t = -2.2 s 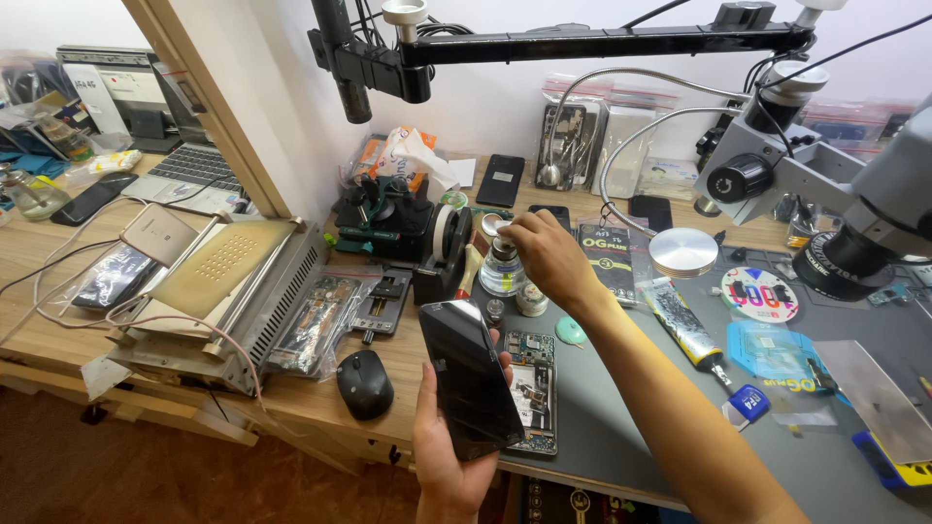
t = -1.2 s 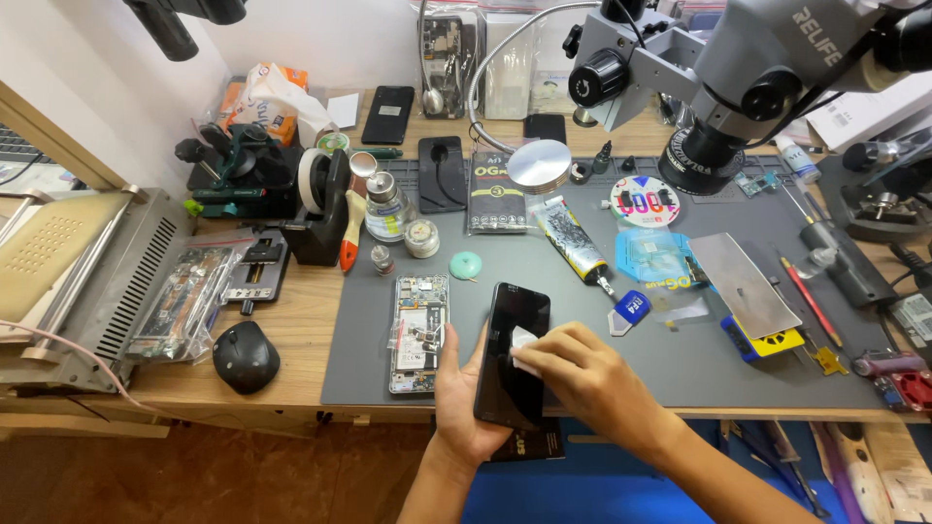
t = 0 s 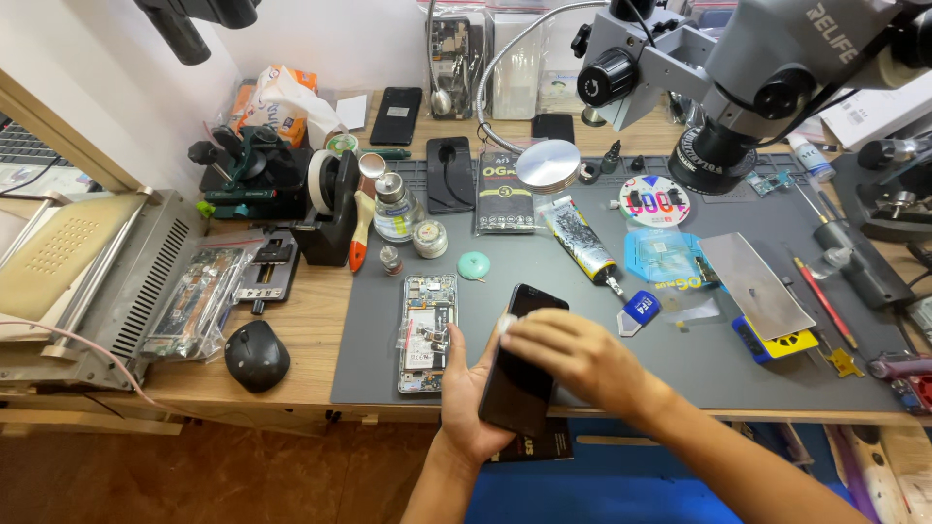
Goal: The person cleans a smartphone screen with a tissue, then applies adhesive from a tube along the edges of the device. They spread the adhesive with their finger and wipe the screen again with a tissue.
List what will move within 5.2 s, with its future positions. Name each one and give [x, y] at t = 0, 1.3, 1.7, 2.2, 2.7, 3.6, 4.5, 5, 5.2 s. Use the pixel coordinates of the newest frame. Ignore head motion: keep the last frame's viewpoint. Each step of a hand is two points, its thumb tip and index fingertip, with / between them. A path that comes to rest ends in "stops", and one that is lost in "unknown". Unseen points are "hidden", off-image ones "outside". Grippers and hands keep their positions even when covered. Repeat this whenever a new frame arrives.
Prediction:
black smartphone: [523, 361] [525, 357] [510, 352] [536, 340] [565, 361] [565, 361] [560, 346] [563, 350] [569, 340]
crumpled white tissue: [507, 326] [575, 323] [572, 313] stops
left hand: [451, 322]/[517, 318] [485, 335]/[511, 294] [488, 343]/[477, 293] [511, 342]/[491, 311] [542, 368]/[540, 337] [558, 367]/[556, 345] [555, 349]/[556, 333] stops
right hand: [531, 355]/[504, 339] [592, 345]/[575, 328] [543, 356]/[539, 338] [589, 359]/[575, 342] [586, 370]/[582, 327] [573, 355]/[568, 349] [570, 341]/[569, 341] [565, 347]/[571, 346] [578, 331]/[573, 313]

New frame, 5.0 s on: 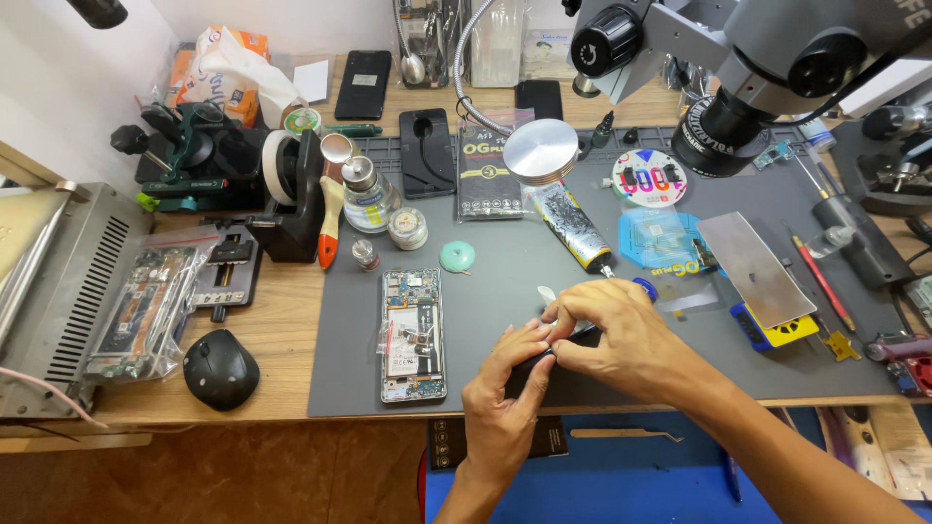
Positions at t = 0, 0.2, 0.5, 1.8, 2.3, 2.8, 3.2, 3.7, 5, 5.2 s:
black smartphone: [553, 354] [560, 344] [581, 329] [521, 317] [501, 337] [478, 332] [500, 349] [508, 357] [497, 351] [510, 345]
crumpled white tissue: [548, 298] [548, 298] [548, 298] hidden hidden [573, 288] [515, 297] [507, 282] [513, 372] [497, 373]
left hand: [549, 361]/[548, 344] [548, 361]/[545, 344] [545, 360]/[542, 341] [496, 346]/[529, 316] [439, 331]/[513, 308] [432, 331]/[496, 306] [455, 339]/[526, 326] [470, 344]/[535, 337] [451, 338]/[517, 340] [466, 341]/[525, 341]
right hand: [555, 349]/[561, 347] [570, 334]/[563, 314] [657, 326]/[675, 287] [534, 257]/[515, 220] [540, 281]/[507, 248] [567, 298]/[565, 294] [534, 299]/[514, 289] [518, 292]/[506, 276] [544, 397]/[508, 377] [538, 423]/[490, 389]

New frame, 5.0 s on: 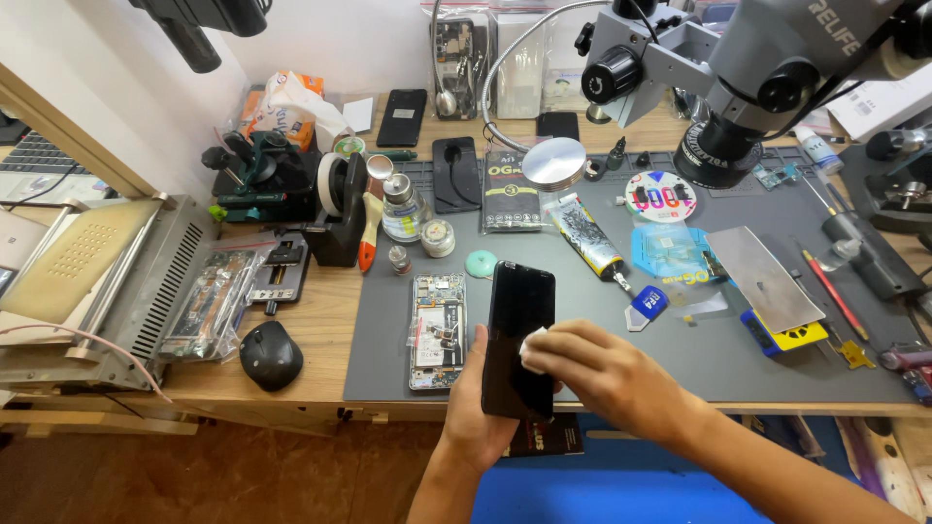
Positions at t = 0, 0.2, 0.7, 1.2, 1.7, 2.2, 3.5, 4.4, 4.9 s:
black smartphone: [518, 341] [531, 337] [525, 344] [537, 352] [521, 340] [522, 343] [525, 345] [536, 344] [544, 355]
crumpled white tissue: [532, 351] [517, 350] [543, 296] [535, 280] [581, 275] [519, 366] [516, 403] [516, 384] [532, 331]
left hand: [478, 327]/[537, 331] [490, 332]/[545, 334] [487, 332]/[551, 328] [499, 337]/[564, 337] [483, 328]/[548, 315] [485, 331]/[545, 330] [488, 332]/[522, 354] [498, 335]/[543, 336] [505, 338]/[554, 327]
right hand: [559, 374]/[527, 357] [553, 394]/[511, 366] [559, 312]/[538, 298] [554, 293]/[536, 277] [587, 282]/[578, 267] [549, 398]/[519, 378] [539, 433]/[514, 414] [550, 423]/[516, 394] [558, 371]/[530, 338]

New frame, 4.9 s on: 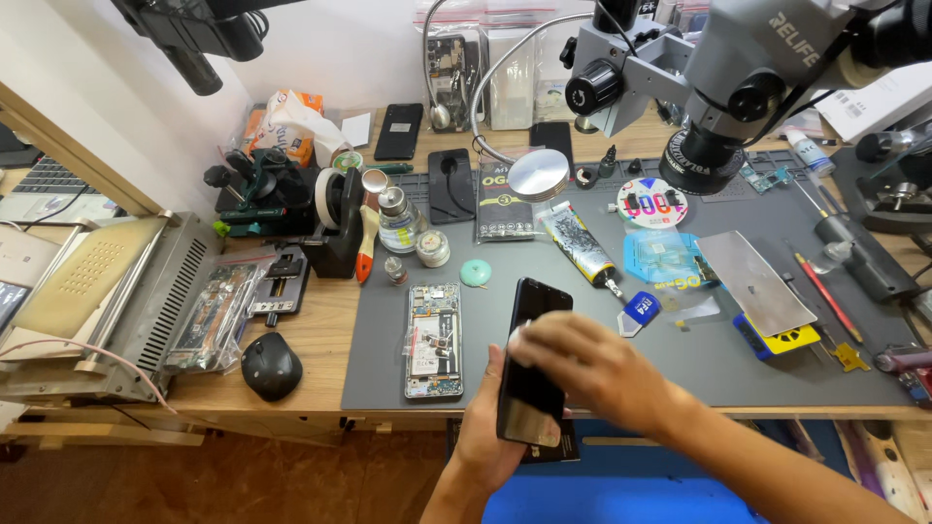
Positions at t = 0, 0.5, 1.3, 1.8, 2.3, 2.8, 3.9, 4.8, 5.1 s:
black smartphone: [533, 364] [538, 367] [528, 365] [522, 360] [506, 353] [512, 341] [501, 325] [521, 310] [517, 311]
crumpled white tissue: [517, 341] [531, 293] [563, 264] [537, 299] [540, 385] [538, 405] [579, 378] [595, 362] [595, 362]
left hand: [495, 347]/[542, 336] [503, 352]/[564, 361] [493, 348]/[556, 335] [489, 341]/[553, 331] [470, 341]/[531, 323] [473, 331]/[529, 315] [459, 320]/[516, 300] [489, 307]/[530, 291] [496, 312]/[530, 295]
right hand: [543, 379]/[515, 347] [547, 304]/[531, 290] [575, 275]/[564, 269] [565, 302]/[537, 300] [572, 399]/[545, 397] [561, 437]/[539, 416] [615, 382]/[586, 378] [901, 498]/[832, 443] [629, 256]/[622, 235]

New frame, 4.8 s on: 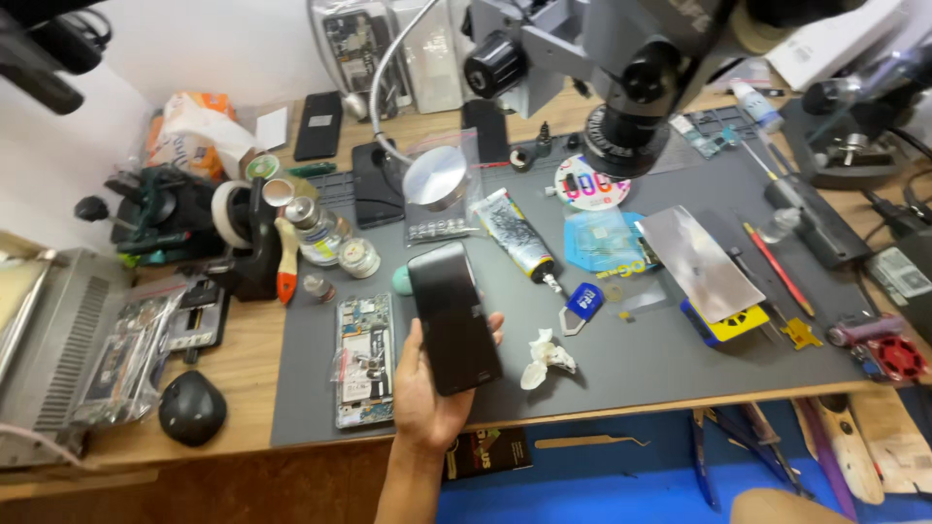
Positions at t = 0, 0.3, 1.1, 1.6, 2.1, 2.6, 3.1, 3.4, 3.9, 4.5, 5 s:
yellow adhesive tube: [515, 237] [515, 237] [548, 252] [562, 278] [596, 305] [592, 331] [587, 338] [583, 338] stops
right hand: outside/[741, 503] [551, 257]/[546, 231] [529, 275]/[525, 269] [533, 291]/[525, 267] [576, 313]/[572, 287] [565, 335]/[568, 300] [550, 340]/[554, 309] [546, 340]/[552, 309] stops

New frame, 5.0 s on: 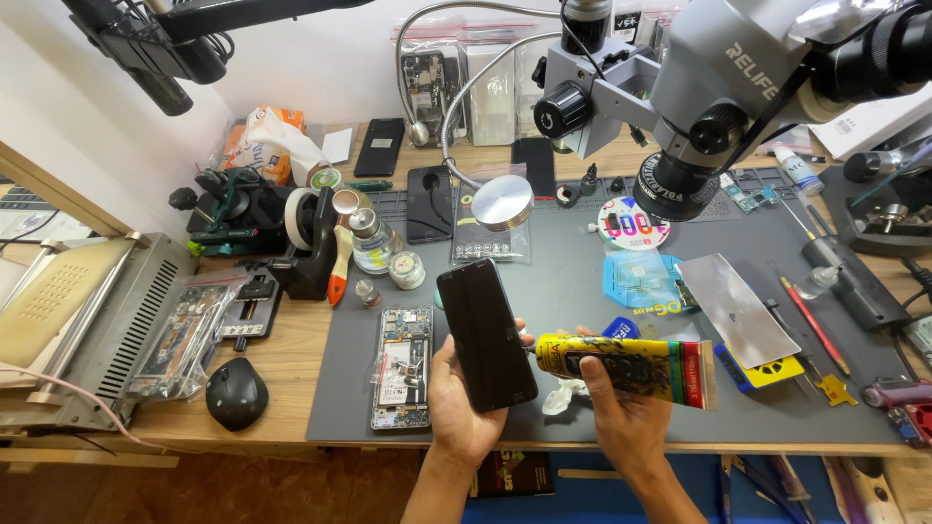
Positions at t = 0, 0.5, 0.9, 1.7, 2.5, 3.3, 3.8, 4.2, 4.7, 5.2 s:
yellow adhesive tube: [620, 365] [621, 367] [622, 367] [626, 324] [561, 326] [559, 328] [559, 328] [559, 328] [559, 328] [563, 315]
left hand: [453, 333]/[504, 312] [454, 333]/[504, 312] [454, 334]/[504, 312] [456, 337]/[501, 316] [460, 335]/[499, 315] [455, 333]/[507, 314] [459, 335]/[509, 318] [464, 336]/[504, 318] [464, 337]/[502, 315] [429, 334]/[487, 311]
right hand: [584, 361]/[586, 334] [586, 361]/[586, 335] [585, 362]/[586, 337] [619, 327]/[599, 329] [575, 336]/[583, 310] [518, 404]/[514, 347] [517, 403]/[517, 355] [539, 421]/[588, 366] [591, 350]/[618, 311] [551, 329]/[585, 281]

